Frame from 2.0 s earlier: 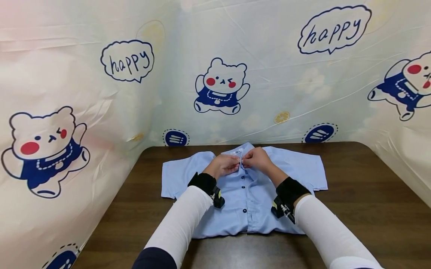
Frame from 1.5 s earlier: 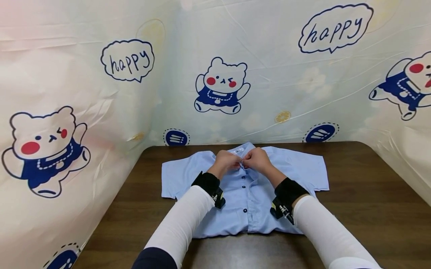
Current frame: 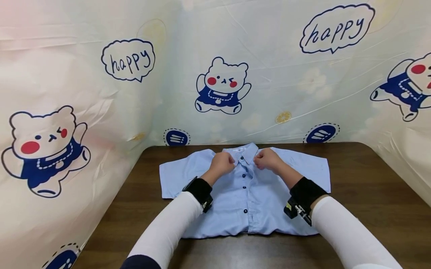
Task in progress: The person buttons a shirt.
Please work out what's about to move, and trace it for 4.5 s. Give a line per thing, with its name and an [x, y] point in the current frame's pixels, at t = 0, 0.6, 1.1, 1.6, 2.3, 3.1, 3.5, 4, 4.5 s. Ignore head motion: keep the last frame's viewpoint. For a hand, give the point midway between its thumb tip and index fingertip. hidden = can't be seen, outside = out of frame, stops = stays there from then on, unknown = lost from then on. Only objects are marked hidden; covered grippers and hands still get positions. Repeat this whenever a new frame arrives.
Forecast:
left hand: [228, 166] [222, 182] [228, 170] [231, 172] [232, 171] [235, 170] [234, 168] stops
right hand: [249, 163] [256, 177] [246, 164] [238, 167] stops

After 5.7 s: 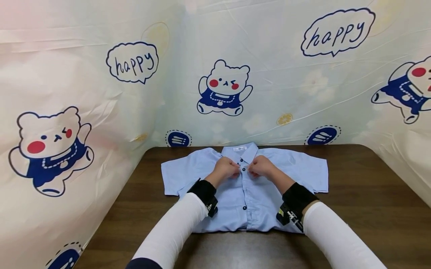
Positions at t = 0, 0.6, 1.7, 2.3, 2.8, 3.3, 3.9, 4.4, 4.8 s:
left hand: [233, 171] [212, 198] [224, 185] [235, 182] [237, 181] [239, 182] [238, 180] [238, 182] [238, 184]
right hand: [244, 171] [272, 194] [252, 180] [246, 184] [243, 182] [242, 183] stops

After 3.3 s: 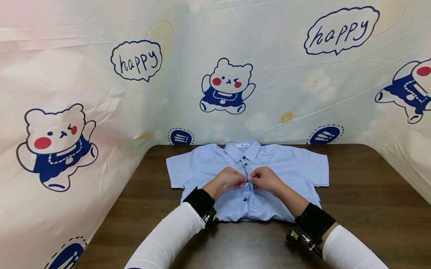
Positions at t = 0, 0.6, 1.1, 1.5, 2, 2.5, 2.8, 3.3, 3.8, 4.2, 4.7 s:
left hand: [241, 180] [240, 178] [240, 180] [240, 182] [239, 182] [230, 197] [217, 210] [217, 206] [228, 201] [237, 200] [238, 203]
right hand: [244, 181] [243, 183] [243, 183] [244, 184] [243, 183] [254, 197] [263, 206] [259, 201] [257, 199] [246, 206] [245, 202]

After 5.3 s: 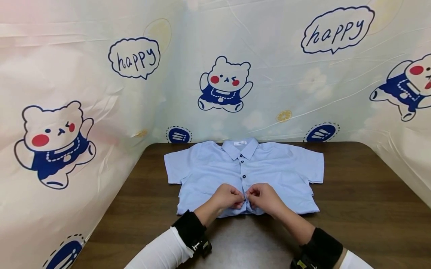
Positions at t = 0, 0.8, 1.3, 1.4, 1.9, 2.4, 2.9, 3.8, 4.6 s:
light blue short-sleeved shirt: [244, 177] [244, 177] [244, 177] [243, 177] [243, 177] [243, 177] [243, 177] [245, 182] [246, 195]
left hand: [238, 200] [239, 195] [239, 196] [238, 196] [238, 198] [237, 198] [237, 199] [182, 214] [169, 179]
right hand: [240, 197] [241, 199] [240, 199] [240, 199] [241, 199] [242, 199] [242, 200] [295, 214] [314, 177]

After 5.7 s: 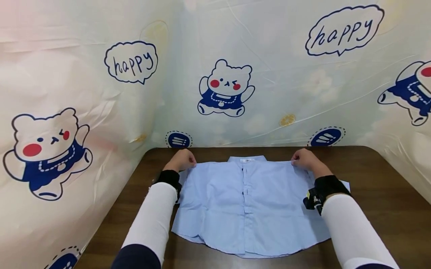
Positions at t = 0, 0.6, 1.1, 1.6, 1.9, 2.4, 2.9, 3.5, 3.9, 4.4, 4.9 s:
left hand: [188, 166] [189, 166] [218, 167] [234, 173] [233, 174] [233, 174] [236, 171] stops
right hand: [287, 163] [285, 162] [248, 168] [239, 173] [243, 172] [241, 172] [240, 170] [240, 171] stops

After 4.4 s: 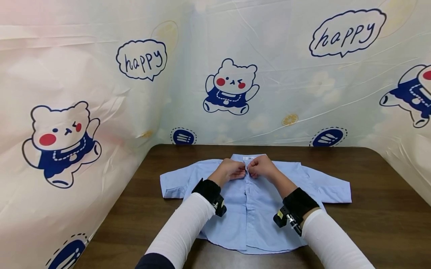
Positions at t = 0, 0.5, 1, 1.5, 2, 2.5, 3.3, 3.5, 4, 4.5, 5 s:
left hand: [240, 166] [240, 168] [240, 169] [241, 169] [240, 170] [236, 178] [239, 193] [239, 195] [238, 197] [242, 195] [242, 193]
right hand: [242, 170] [242, 170] [243, 170] [243, 170] [243, 170] [246, 180] [242, 196] [245, 196] stops

